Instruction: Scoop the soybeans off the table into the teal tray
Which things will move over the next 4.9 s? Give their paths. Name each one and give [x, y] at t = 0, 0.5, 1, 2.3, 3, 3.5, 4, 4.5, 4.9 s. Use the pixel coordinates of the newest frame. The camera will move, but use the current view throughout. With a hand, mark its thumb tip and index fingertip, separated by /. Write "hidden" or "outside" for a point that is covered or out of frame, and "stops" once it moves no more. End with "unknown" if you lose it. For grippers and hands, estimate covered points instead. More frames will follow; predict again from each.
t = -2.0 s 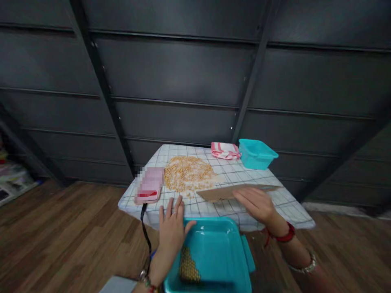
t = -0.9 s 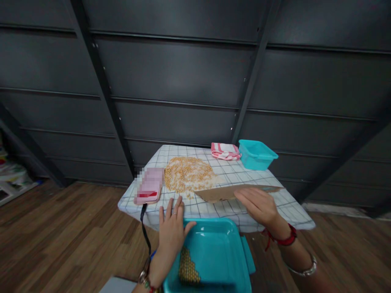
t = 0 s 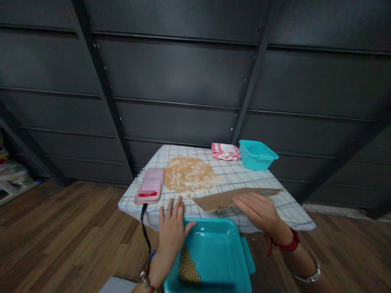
brown cardboard sheet: [233, 199] [232, 196] [236, 201] [237, 212] [231, 196] [231, 199] [232, 196] [229, 198] [232, 204]
right hand: [242, 206]/[233, 203] [239, 202]/[230, 200] [248, 211]/[234, 207] [263, 223]/[246, 218] [240, 203]/[231, 200] [240, 207]/[231, 203] [239, 201]/[230, 199] [237, 204]/[228, 201] [245, 217]/[232, 211]

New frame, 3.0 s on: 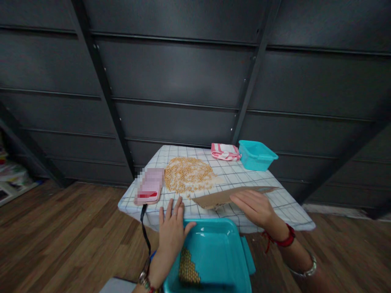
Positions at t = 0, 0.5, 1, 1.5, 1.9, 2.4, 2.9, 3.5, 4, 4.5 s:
brown cardboard sheet: [231, 196] [231, 199] [232, 196] [229, 198] [232, 204] [235, 210] [239, 211] [224, 192] [229, 200] [230, 202]
right hand: [240, 203]/[231, 200] [240, 207]/[231, 203] [239, 201]/[230, 199] [237, 204]/[228, 201] [245, 217]/[232, 211] [256, 226]/[237, 217] [266, 224]/[245, 215] [227, 197]/[220, 194] [238, 208]/[228, 203] [243, 215]/[230, 208]

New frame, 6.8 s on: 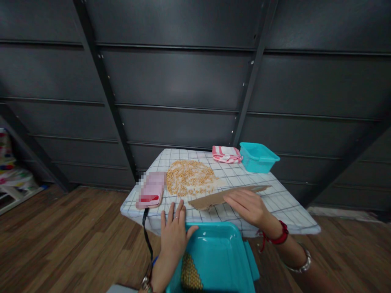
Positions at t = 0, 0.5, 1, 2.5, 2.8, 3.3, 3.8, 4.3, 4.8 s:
brown cardboard sheet: [225, 197] [226, 198] [230, 202] [243, 218] [238, 203] [217, 172] [225, 173] [230, 175] [231, 175]
right hand: [232, 203]/[225, 200] [234, 204]/[226, 201] [242, 212]/[231, 208] [268, 230]/[249, 225] [251, 208]/[239, 206] [227, 172]/[219, 171] [238, 173]/[230, 172] [237, 175]/[229, 176] [242, 176]/[234, 178]

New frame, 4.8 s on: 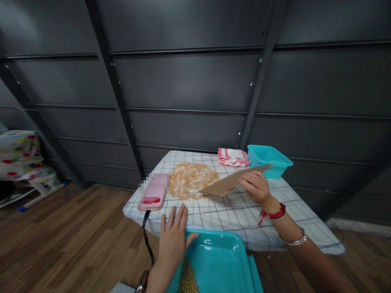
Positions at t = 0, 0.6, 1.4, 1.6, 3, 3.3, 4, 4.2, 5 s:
brown cardboard sheet: [232, 181] [230, 203] [226, 212] [225, 203] [233, 177] [231, 180] [231, 183] [230, 180] [228, 185]
right hand: [245, 183]/[236, 184] [244, 203]/[236, 206] [237, 221]/[226, 215] [229, 211]/[221, 207] [245, 175]/[234, 173] [241, 178]/[231, 176] [242, 179]/[232, 178] [239, 179]/[230, 178] [239, 184]/[228, 183]

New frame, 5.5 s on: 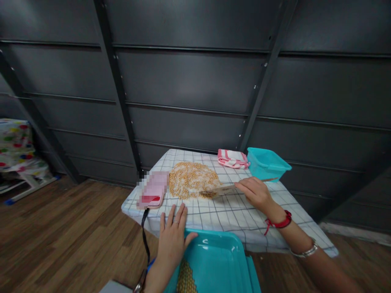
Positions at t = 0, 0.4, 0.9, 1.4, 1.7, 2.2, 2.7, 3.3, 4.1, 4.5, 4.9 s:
brown cardboard sheet: [232, 188] [239, 191] [241, 192] [241, 201] [243, 200] [244, 203] [243, 203] [243, 205] [251, 209] [250, 211] [252, 212]
right hand: [243, 187]/[232, 186] [249, 192]/[238, 189] [250, 194]/[237, 191] [253, 203]/[239, 199] [255, 202]/[242, 198] [257, 203]/[244, 201] [255, 204]/[242, 200] [255, 208]/[241, 205] [264, 212]/[248, 209] [263, 216]/[246, 212] [266, 215]/[249, 212]

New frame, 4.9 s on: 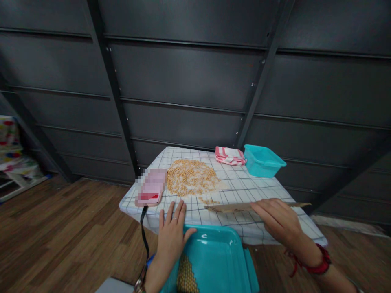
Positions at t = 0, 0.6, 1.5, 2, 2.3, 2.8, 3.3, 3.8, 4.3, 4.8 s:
brown cardboard sheet: [251, 208] [248, 209] [250, 205] [248, 198] [249, 199] [246, 208] [249, 209] [253, 213] [256, 233] [247, 199]
right hand: [264, 210]/[248, 207] [262, 210]/[246, 208] [262, 210]/[247, 207] [261, 205]/[249, 202] [265, 204]/[251, 201] [260, 216]/[247, 211] [261, 214]/[248, 211] [264, 217]/[251, 215] [280, 248]/[257, 240] [258, 202]/[245, 199]

